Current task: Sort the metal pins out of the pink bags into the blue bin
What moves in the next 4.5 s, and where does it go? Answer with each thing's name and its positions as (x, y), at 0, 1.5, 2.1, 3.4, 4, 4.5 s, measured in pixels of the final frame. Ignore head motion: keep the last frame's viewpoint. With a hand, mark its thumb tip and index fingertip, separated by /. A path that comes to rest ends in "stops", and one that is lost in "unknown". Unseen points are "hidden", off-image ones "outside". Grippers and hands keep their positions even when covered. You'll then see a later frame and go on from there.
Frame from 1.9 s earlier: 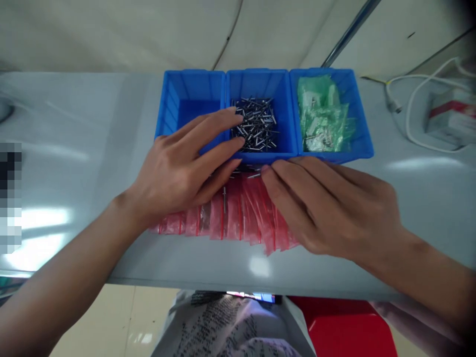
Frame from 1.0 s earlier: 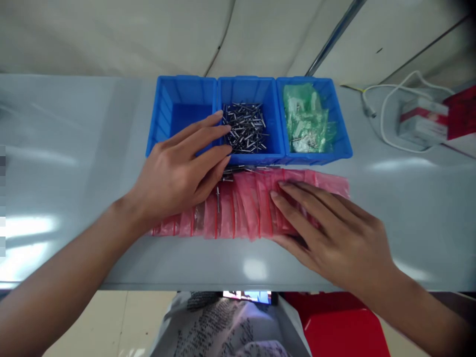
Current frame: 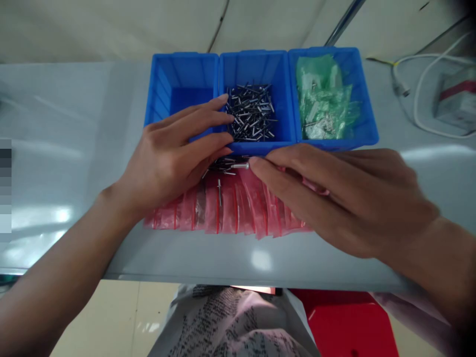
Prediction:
left hand: (221, 154)/(233, 143) (219, 154)/(239, 144) (231, 164)/(250, 142) (194, 127)/(202, 140) (219, 167)/(216, 131) (225, 167)/(253, 147)
right hand: (280, 175)/(262, 179) (251, 175)/(243, 178) (261, 150)/(240, 164) (272, 163)/(259, 165) (233, 169)/(223, 173) (267, 160)/(256, 172)

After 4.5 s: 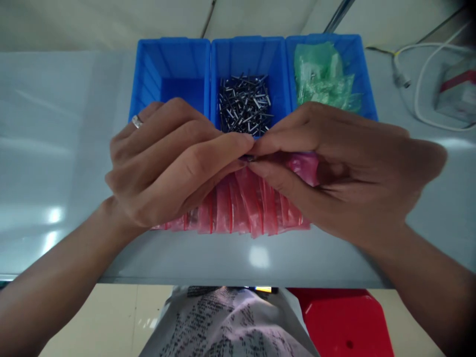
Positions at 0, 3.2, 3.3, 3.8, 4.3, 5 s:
metal rivet pin: hidden hidden hidden hidden (319, 165) (314, 146)
left hand: (219, 163)/(247, 139) (188, 130)/(231, 121) (186, 132)/(231, 123) (153, 129)/(223, 103) (198, 131)/(221, 115) (218, 153)/(234, 139)

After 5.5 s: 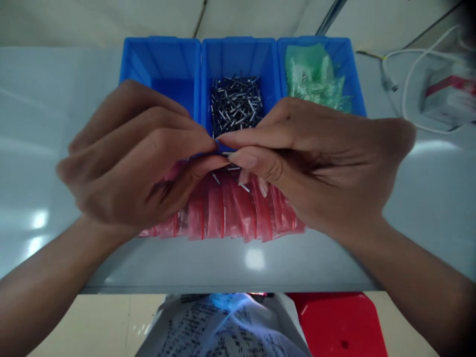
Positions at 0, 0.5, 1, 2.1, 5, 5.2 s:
metal rivet pin: (225, 155) (226, 142) hidden hidden hidden hidden
left hand: (219, 167)/(211, 143) (204, 148)/(209, 141) (202, 143)/(206, 120) (229, 179)/(229, 153) (213, 135)/(212, 132) (222, 144)/(210, 132)
right hand: (227, 153)/(218, 143) (262, 130)/(254, 133) (289, 108)/(274, 84) (258, 144)/(248, 140) (265, 135)/(267, 123) (270, 135)/(270, 122)

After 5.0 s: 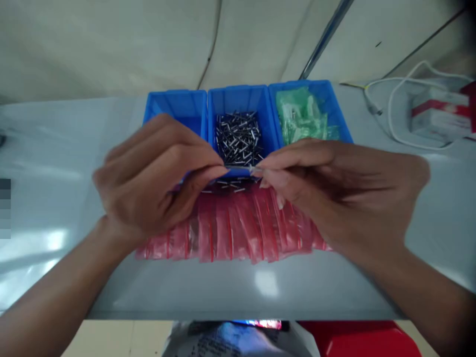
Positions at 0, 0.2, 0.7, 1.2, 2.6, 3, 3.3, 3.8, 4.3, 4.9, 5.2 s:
metal rivet pin: hidden hidden hidden hidden hidden hidden hidden hidden (241, 175) (257, 141) hidden
left hand: (219, 167)/(219, 165) (227, 174)/(217, 165) (204, 169)/(227, 145) (211, 176)/(220, 167) (221, 186)/(218, 176) (208, 163)/(212, 159) (212, 164)/(216, 162) (211, 167)/(216, 163) (210, 178)/(220, 171) (186, 179)/(206, 163) (193, 164)/(202, 168)
right hand: (262, 169)/(262, 163) (267, 167)/(265, 161) (279, 165)/(266, 154) (274, 169)/(260, 173) (256, 200)/(248, 166) (262, 197)/(244, 189) (255, 188)/(240, 189) (249, 199)/(239, 195) (268, 173)/(250, 170) (299, 139)/(288, 129) (259, 185)/(241, 187)

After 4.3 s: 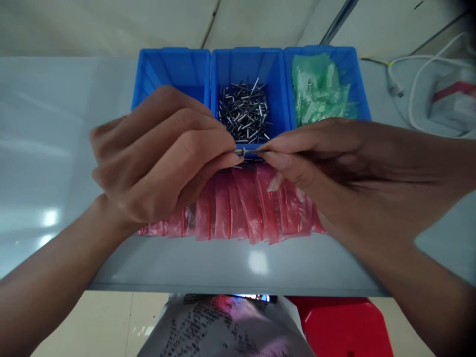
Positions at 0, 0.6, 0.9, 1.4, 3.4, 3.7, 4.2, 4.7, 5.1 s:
metal rivet pin: (248, 152) (271, 109) hidden hidden hidden hidden hidden hidden hidden
metal rivet pin: hidden hidden hidden hidden hidden hidden hidden (294, 117) (248, 153)
left hand: (212, 155)/(224, 146) (185, 148)/(208, 136) (194, 137)/(203, 144) (190, 145)/(197, 151) (197, 134)/(218, 125) (201, 144)/(215, 128) (212, 166)/(226, 141) (222, 169)/(234, 149) (218, 159)/(225, 150)
right hand: (278, 149)/(258, 146) (322, 106)/(312, 91) (266, 165)/(246, 166) (255, 172)/(237, 172) unknown

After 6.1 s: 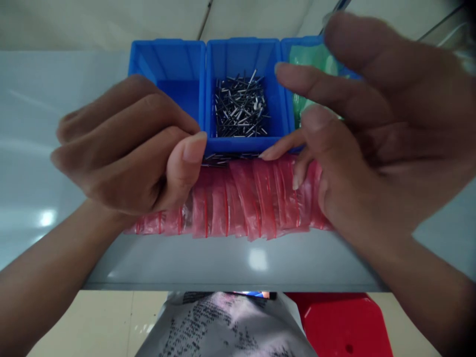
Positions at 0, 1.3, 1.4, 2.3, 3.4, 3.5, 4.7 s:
metal rivet pin: hidden (257, 131) (249, 136) hidden hidden hidden hidden
left hand: (173, 145)/(198, 152) (220, 159)/(227, 127) (216, 149)/(222, 132) (198, 137)/(219, 144) (202, 137)/(204, 142) (204, 137)/(204, 142) (201, 136)/(210, 134)
right hand: (307, 119)/(296, 70) (275, 128)/(268, 121) (265, 141)/(262, 124) (262, 164)/(229, 152) (229, 176)/(222, 180) (227, 174)/(221, 179) (244, 161)/(246, 173)

